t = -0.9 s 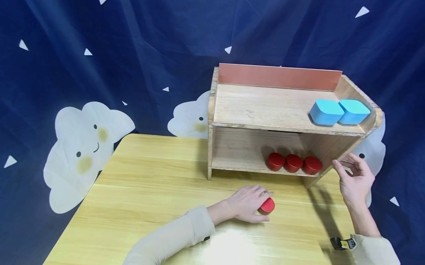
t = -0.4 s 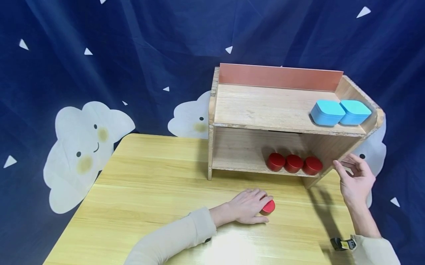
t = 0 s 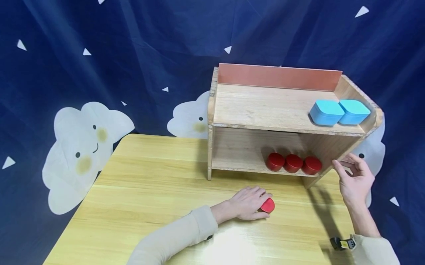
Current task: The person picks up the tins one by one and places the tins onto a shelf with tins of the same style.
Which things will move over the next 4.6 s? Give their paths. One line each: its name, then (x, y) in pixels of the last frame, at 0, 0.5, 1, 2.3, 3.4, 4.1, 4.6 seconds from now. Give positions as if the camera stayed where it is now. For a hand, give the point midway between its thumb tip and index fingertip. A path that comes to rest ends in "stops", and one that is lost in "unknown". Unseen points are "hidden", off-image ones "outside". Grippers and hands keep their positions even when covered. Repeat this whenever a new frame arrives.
round red tin: (266, 206) (266, 206) (267, 207) (264, 192) (260, 172) (257, 163) (258, 162)
left hand: (270, 208) (269, 209) (270, 209) (268, 192) (263, 173) (260, 163) (261, 162)

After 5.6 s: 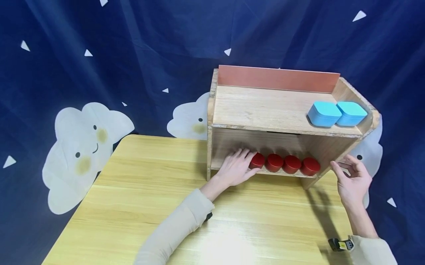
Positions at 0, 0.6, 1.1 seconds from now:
left hand: (258, 162) (252, 168) (238, 173)

